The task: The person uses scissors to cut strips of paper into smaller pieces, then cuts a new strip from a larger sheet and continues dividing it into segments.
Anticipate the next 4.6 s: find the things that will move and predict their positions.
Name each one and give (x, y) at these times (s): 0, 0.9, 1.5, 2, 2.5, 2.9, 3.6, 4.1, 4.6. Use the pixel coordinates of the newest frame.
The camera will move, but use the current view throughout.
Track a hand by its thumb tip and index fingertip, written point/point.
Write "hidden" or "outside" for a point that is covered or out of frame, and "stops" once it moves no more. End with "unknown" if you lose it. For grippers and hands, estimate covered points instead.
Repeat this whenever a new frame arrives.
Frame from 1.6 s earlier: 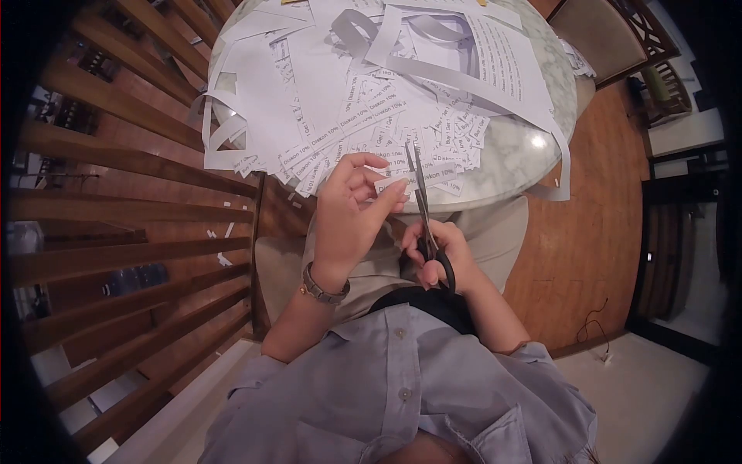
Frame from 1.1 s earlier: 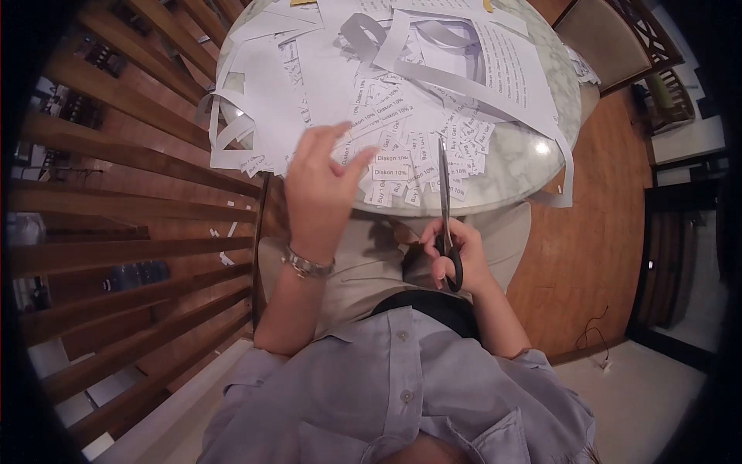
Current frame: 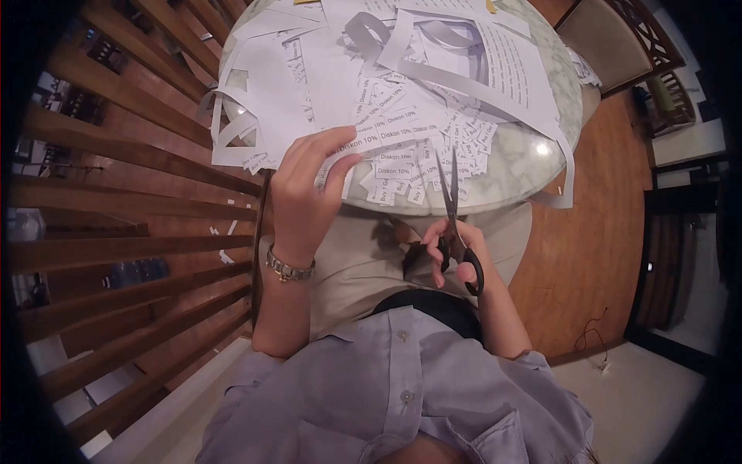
black-handled scissors: (453, 224) (454, 220) (454, 222) (435, 227) (441, 224) (448, 221) (441, 235) (433, 231) (434, 224)
printed paper coupon strip: (362, 142) (409, 182) (404, 171) (417, 186) (413, 183) (402, 186) (397, 177) (410, 190) (403, 181)
left hand: (347, 152)/(346, 133) (382, 194)/(382, 180) (381, 183)/(378, 170) (401, 197)/(401, 183) (401, 198)/(399, 182) (380, 201)/(383, 185) (382, 194)/(381, 183) (399, 207)/(399, 197) (400, 196)/(398, 186)
right hand: (463, 278)/(429, 239) (460, 273)/(429, 236) (449, 269)/(431, 238) (433, 289)/(415, 247) (432, 275)/(421, 244) (432, 265)/(429, 241) (460, 290)/(422, 254) (441, 290)/(416, 253) (415, 265)/(418, 244)

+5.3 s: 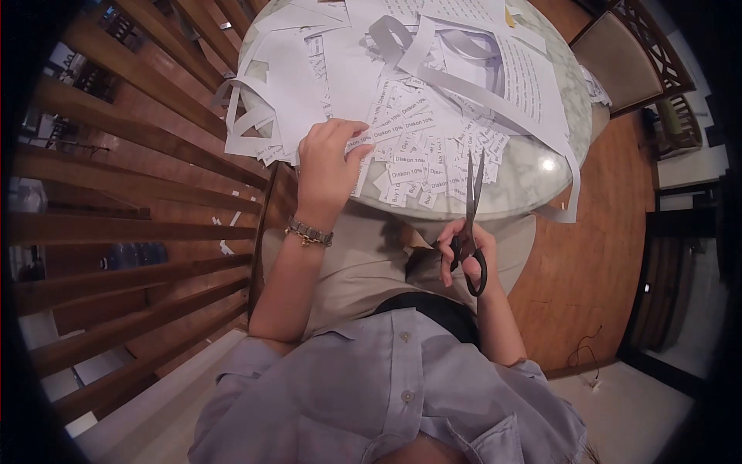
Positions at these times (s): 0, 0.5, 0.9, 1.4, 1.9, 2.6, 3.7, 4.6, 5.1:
black-handled scissors: (470, 224) (467, 223) (466, 223) (456, 228) (454, 232) (462, 228) (449, 232) (449, 237) (439, 237)
printed paper coupon strip: (377, 131) (379, 127) (374, 122) (382, 126) (415, 169) (406, 171) (412, 200) (408, 173) (424, 199)
left hand: (365, 144)/(363, 125) (359, 139)/(355, 120) (352, 134)/(348, 117) (361, 140)/(365, 126) (383, 181)/(384, 172) (381, 178)/(380, 169) (388, 201)/(390, 194) (395, 173)/(393, 169) (416, 196)/(414, 189)
right hand: (469, 266)/(443, 234) (464, 264)/(442, 235) (461, 262)/(440, 236) (448, 279)/(435, 245) (464, 289)/(434, 251) (477, 288)/(437, 244) (447, 289)/(433, 251) (452, 289)/(434, 256) (453, 297)/(422, 256)

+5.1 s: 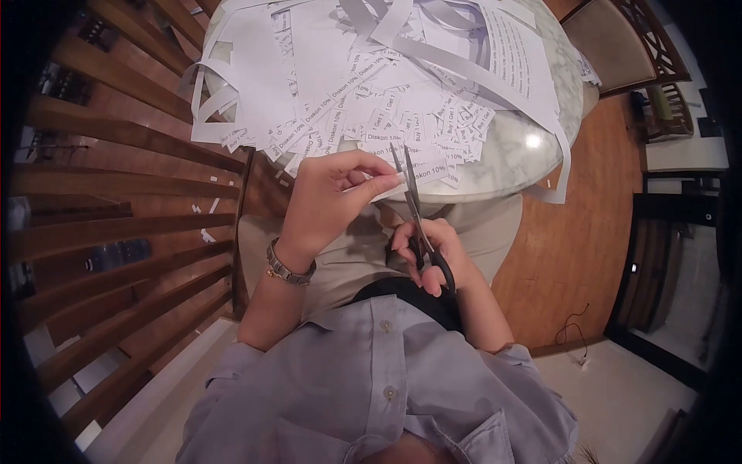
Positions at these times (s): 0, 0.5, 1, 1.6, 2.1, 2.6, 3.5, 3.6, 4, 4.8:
black-handled scissors: (417, 223) (425, 218) (438, 215) (422, 224) (420, 215) (425, 208) (436, 204) (437, 202) (432, 209) (437, 215)
printed paper coupon strip: (399, 182) (380, 184) (388, 172) (389, 147) (397, 172) (381, 143) hidden hidden hidden hidden
printed paper coupon strip: hidden (336, 99) (336, 99) (336, 99) (336, 99) (336, 99) (341, 108) (345, 105) (358, 107) (390, 176)
left hand: (390, 178)/(388, 171) (383, 184)/(382, 162) (365, 175)/(364, 162) (368, 157)/(360, 145) (388, 179)/(383, 163) (379, 154)/(371, 132) (325, 124)/(313, 119) (324, 122)/(312, 116) (330, 121)/(327, 105) (355, 176)/(362, 167)
right hand: (434, 291)/(399, 243) (423, 281)/(408, 241) (426, 266)/(418, 234) (434, 287)/(401, 239) (421, 280)/(399, 235) (399, 251)/(406, 228) (401, 248)/(413, 227) (402, 247)/(414, 226) (404, 258)/(411, 231) (444, 281)/(413, 232)

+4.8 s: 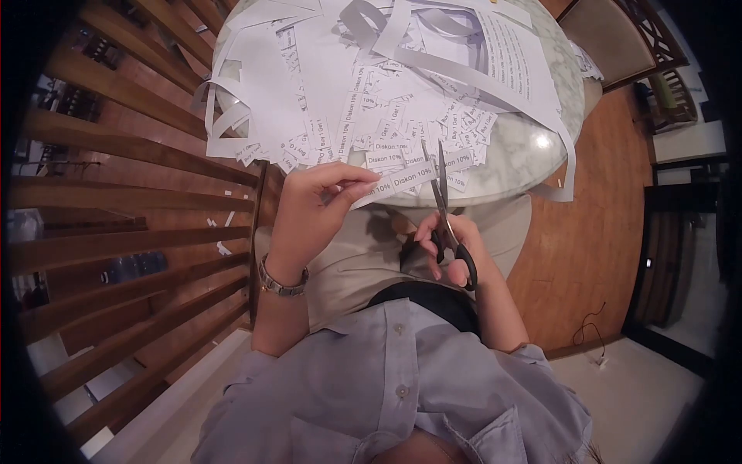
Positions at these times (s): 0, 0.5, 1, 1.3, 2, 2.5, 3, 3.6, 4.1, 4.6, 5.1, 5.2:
black-handled scissors: (444, 217) (443, 218) (441, 218) (441, 219) (443, 221) (430, 226) (425, 222) (438, 212) (441, 208) (423, 223) (427, 218) (426, 216)
printed paper coupon strip: (397, 182) (398, 189) (398, 189) (399, 189) (393, 160) (394, 157) (405, 187) (390, 176) (395, 170) (404, 169) (405, 177) (406, 176)
left hand: (365, 183)/(371, 175) (366, 186)/(372, 178) (365, 186)/(372, 178) (366, 187)/(372, 180) (367, 165)/(367, 157) (369, 162)/(368, 156) (389, 184)/(388, 177) (382, 192)/(378, 166) (376, 185)/(376, 165) (389, 183)/(387, 166) (397, 193)/(395, 176) (397, 192)/(395, 175)
right hand: (453, 280)/(423, 235) (447, 281)/(425, 238) (448, 282)/(424, 241) (440, 279)/(425, 241) (450, 276)/(425, 239) (445, 290)/(415, 249) (441, 287)/(410, 245) (426, 267)/(420, 237) (421, 247)/(424, 229) (437, 292)/(403, 243) (436, 281)/(407, 238) (426, 277)/(408, 238)

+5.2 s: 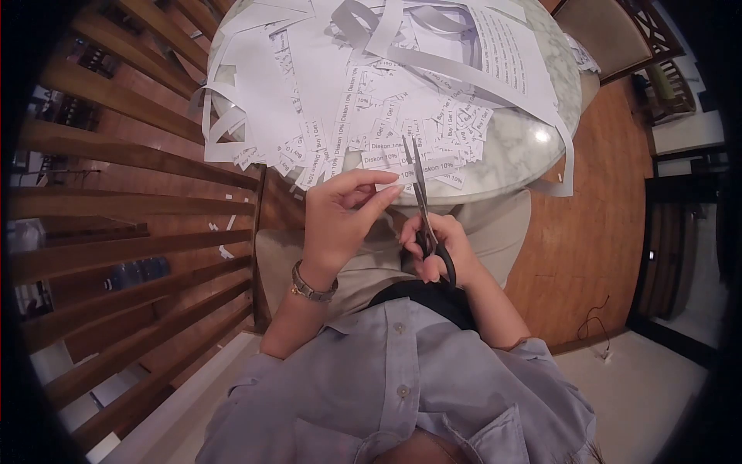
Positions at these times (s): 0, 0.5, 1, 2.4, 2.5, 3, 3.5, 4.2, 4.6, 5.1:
black-handled scissors: (423, 215) (447, 204) (444, 205) (434, 214) (433, 215) (431, 212) (432, 213) (440, 205) (433, 213) (428, 214)
printed paper coupon strip: (401, 175) (375, 149) (375, 149) hidden hidden hidden hidden hidden hidden hidden
printed paper coupon strip: (343, 117) (343, 117) (345, 115) (362, 147) (371, 163) (389, 178) (391, 181) (369, 177) (352, 150) (388, 179)
left hand: (393, 191)/(391, 174) (353, 152)/(335, 130) (347, 148)/(333, 134) (337, 162)/(344, 147) (341, 166)/(350, 151) (360, 178)/(370, 168) (361, 185)/(368, 168) (342, 188)/(341, 172) (332, 168)/(335, 160) (361, 182)/(365, 170)
right hand: (425, 275)/(406, 236) (419, 252)/(426, 224) (414, 252)/(420, 224) (443, 286)/(417, 233) (442, 286)/(415, 233) (436, 280)/(412, 234) (427, 271)/(416, 234) (415, 252)/(422, 227) (433, 275)/(417, 235) (431, 277)/(410, 235)

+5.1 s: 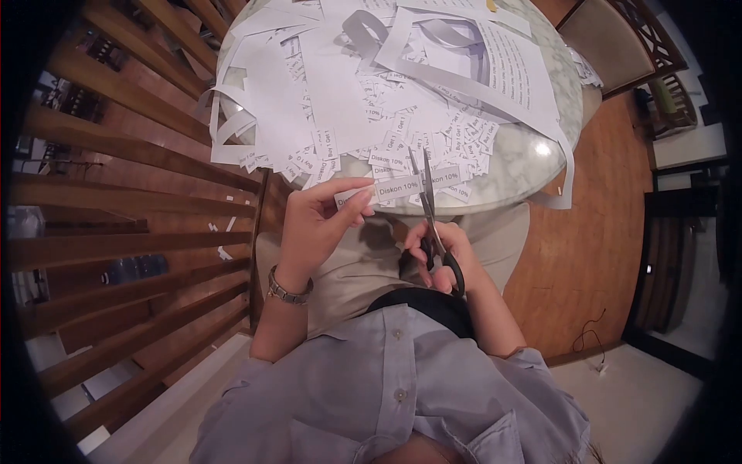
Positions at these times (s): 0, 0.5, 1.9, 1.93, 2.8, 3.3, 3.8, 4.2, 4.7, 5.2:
black-handled scissors: (430, 224) (429, 224) (420, 228) (420, 227) (421, 223) (519, 203) (521, 200) (529, 203) (531, 203) (520, 208)
printed paper sheet with cut-out window: (508, 63) (508, 63) (508, 63) (508, 63) (508, 63) (508, 63) (508, 63) (514, 65) (553, 4) outside
left hand: (366, 191)/(371, 179) (370, 194)/(375, 179) (398, 192)/(390, 180) (398, 193)/(390, 180) (393, 183)/(386, 171) (439, 232)/(455, 202) (451, 186)/(461, 149) (499, 82)/(490, 62) (543, 14)/outside unknown
right hand: (431, 285)/(411, 244) (425, 284)/(412, 247) (429, 291)/(399, 246) (423, 290)/(400, 247) (396, 269)/(403, 248) (490, 207)/(492, 201) (489, 202)/(492, 197) (497, 210)/(500, 203) (498, 211)/(502, 204) (490, 210)/(493, 205)

